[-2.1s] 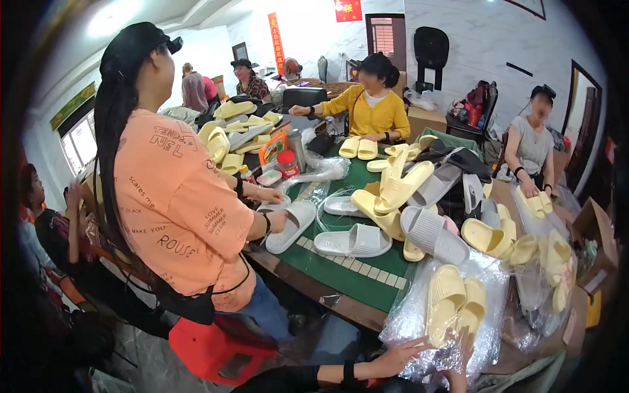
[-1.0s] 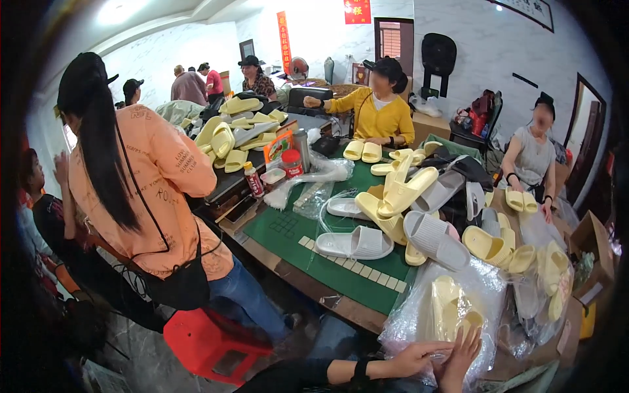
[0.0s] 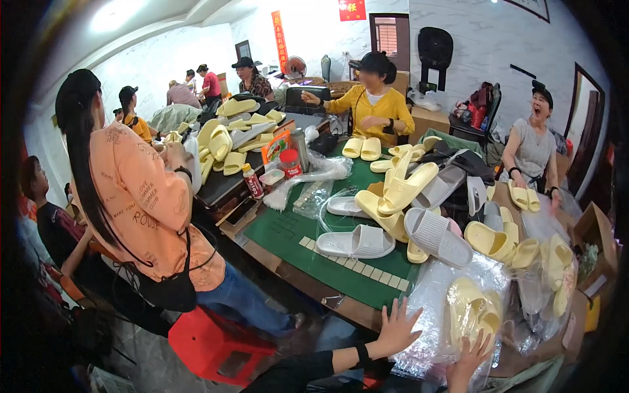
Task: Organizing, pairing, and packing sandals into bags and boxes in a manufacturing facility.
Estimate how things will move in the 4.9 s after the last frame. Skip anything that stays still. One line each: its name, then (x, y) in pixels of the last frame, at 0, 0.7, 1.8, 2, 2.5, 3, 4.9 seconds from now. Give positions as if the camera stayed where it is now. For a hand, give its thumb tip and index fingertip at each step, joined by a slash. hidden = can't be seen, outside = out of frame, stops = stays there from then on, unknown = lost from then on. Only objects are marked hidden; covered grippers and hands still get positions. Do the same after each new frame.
yellow sandal pair in clear bag: (474, 314) (475, 313) (484, 313) (480, 317) (489, 321) (506, 332) hidden
gray sandal pair: (437, 237) (437, 237) (429, 229) (434, 229) (469, 274) (458, 285) (453, 303)
left hand: (419, 332)/(422, 310) (410, 333)/(412, 308) (424, 235)/(411, 224) (432, 239)/(426, 224) (453, 297)/(456, 278) (436, 309)/(441, 295) outside
right hand: (451, 361)/(466, 341) (448, 356)/(459, 335) (448, 354)/(451, 336) (448, 356)/(451, 337) (455, 360)/(458, 337) (519, 354)/(526, 345) unknown

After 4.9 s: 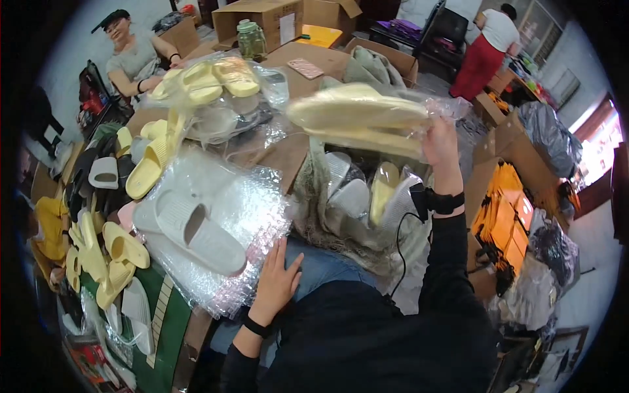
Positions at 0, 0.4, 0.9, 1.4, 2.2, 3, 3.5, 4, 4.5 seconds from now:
yellow sandal pair in clear bag: (362, 118) (348, 165) (338, 171) stops
bunch of bagged yellow and gray sandals: (214, 94) (214, 94) (214, 94) (214, 94) (214, 94) (214, 94) (213, 94) (220, 90) (237, 84)
green woven sack: (359, 201) (359, 201) (359, 201) (372, 158) (372, 169) (332, 179) hidden hidden hidden
left hand: (300, 274)/(302, 255) (302, 279)/(305, 263) (300, 277)/(301, 261) (315, 274)/(316, 258) (317, 246)/(321, 241) (336, 269)/(335, 268) (141, 308)/(145, 294) (157, 355)/(151, 346) (163, 368)/(157, 364)
right hand: (419, 121)/(419, 116) (371, 176)/(370, 168) (348, 192)/(345, 171) (345, 243)/(345, 238) (380, 236)/(373, 218) (300, 136)/(286, 94) (233, 136)/(234, 99) (232, 122)/(224, 105) (237, 107)/(232, 96)

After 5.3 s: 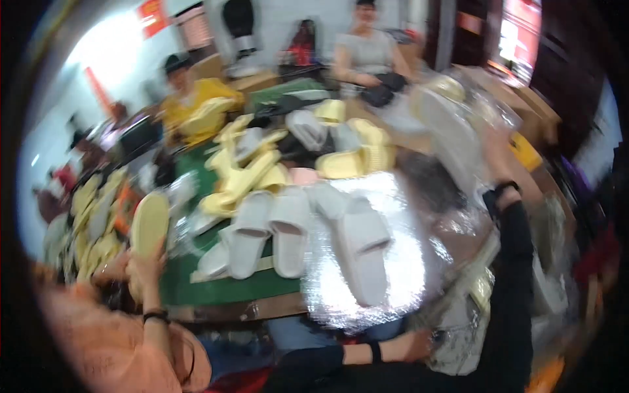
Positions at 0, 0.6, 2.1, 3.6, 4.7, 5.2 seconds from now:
bunch of bagged yellow and gray sandals: (454, 128) (541, 204) (483, 315) hidden hidden (489, 312)
bunch of bagged black and gray sandals: (447, 187) (447, 187) (447, 187) (536, 280) (516, 322) (497, 295)
green woven sack: (472, 314) (475, 319) (501, 304) (451, 340) (503, 301) (509, 304)
left hand: (421, 354)/(422, 351) (417, 345)/(425, 344) (435, 353)/(461, 356) (421, 338)/(441, 330) (438, 349)/(454, 348) (437, 348)/(454, 348)
right hand: (481, 129)/(489, 125) (590, 205)/(592, 195) (477, 297)/(479, 283) (581, 267)/(575, 269) (535, 287)/(537, 290) (477, 315)/(477, 309)

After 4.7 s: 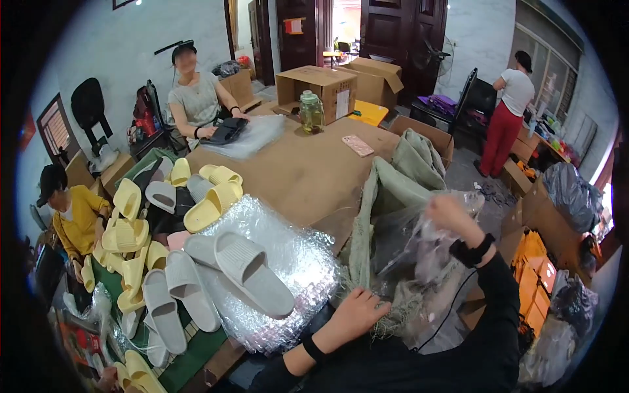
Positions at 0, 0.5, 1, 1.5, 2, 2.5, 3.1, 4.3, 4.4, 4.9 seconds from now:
bunch of bagged black and gray sandals: (418, 251) (391, 240) (390, 250) (390, 250) (390, 250) (390, 250) (390, 250) (390, 250) (390, 250) hidden
green woven sack: (403, 241) (410, 240) (411, 238) (406, 253) (405, 246) (417, 235) (410, 232) stops
left hand: (374, 313)/(388, 304) (374, 313)/(389, 303) (372, 295)/(387, 281) (364, 312)/(378, 297) (367, 311)/(384, 290) (374, 303)/(391, 283) (340, 316)/(344, 297) (289, 330)/(268, 316) (288, 331)/(268, 317) (292, 325)/(279, 317)
right hand: (430, 210)/(435, 210) (399, 264)/(398, 259) (405, 301)/(404, 290) (423, 293)/(429, 282) (424, 279)/(428, 268) (446, 265)/(447, 258) (292, 349)/(282, 347) (329, 264)/(331, 243) (319, 269)/(320, 248) (267, 249)/(258, 237)

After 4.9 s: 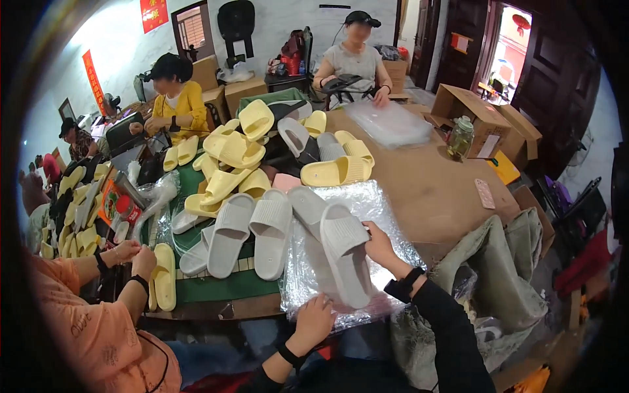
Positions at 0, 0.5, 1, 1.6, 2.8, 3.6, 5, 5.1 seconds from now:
gray sandal pair: (338, 246) (367, 250) (338, 253) (339, 236) (340, 244) (354, 239) (366, 238) (367, 239)
left hand: (336, 316)/(331, 303) (337, 319)/(329, 303) (333, 316)/(327, 305) (331, 311)/(327, 300) (334, 314)/(327, 300) (344, 313)/(340, 296) (292, 278)/(287, 262) (347, 318)/(345, 299)
right hand: (364, 239)/(362, 223) (392, 256)/(380, 255) (358, 254)/(341, 229) (362, 234)/(369, 223) (351, 237)/(356, 212) (355, 242)/(365, 228) (363, 244)/(371, 234) (364, 244)/(370, 233)

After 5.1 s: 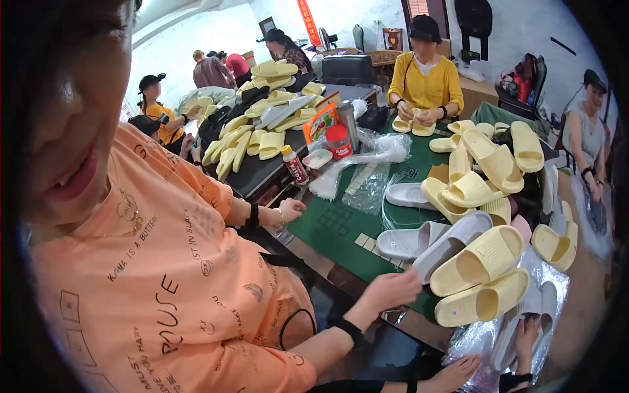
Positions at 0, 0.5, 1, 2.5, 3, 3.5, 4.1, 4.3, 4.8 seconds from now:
gray sandal pair: (528, 322) (525, 323) (546, 357) (538, 337) (573, 321) stops
clear plastic bag: hidden (495, 331) (504, 329) (528, 356) (565, 334) stops
yellow sandal pair: (480, 278) (480, 278) (480, 278) (480, 278) (480, 278) (484, 277) (525, 343) (536, 329) (534, 331)
left hand: (465, 381)/(480, 365) (468, 372)/(475, 361) (469, 371)/(486, 358) outside (484, 381)/(503, 361) (468, 289)/(468, 273) (522, 324)/(518, 330) (529, 318)/(530, 320) (478, 376)/(485, 364)
right hand: (521, 324)/(530, 318) (526, 319)/(532, 310) (535, 381)/(545, 359) (521, 355)/(528, 350) (565, 335)/(569, 328) (524, 373)/(532, 363) (482, 385)/(485, 377) (480, 388)/(486, 378) (522, 364)/(524, 358)

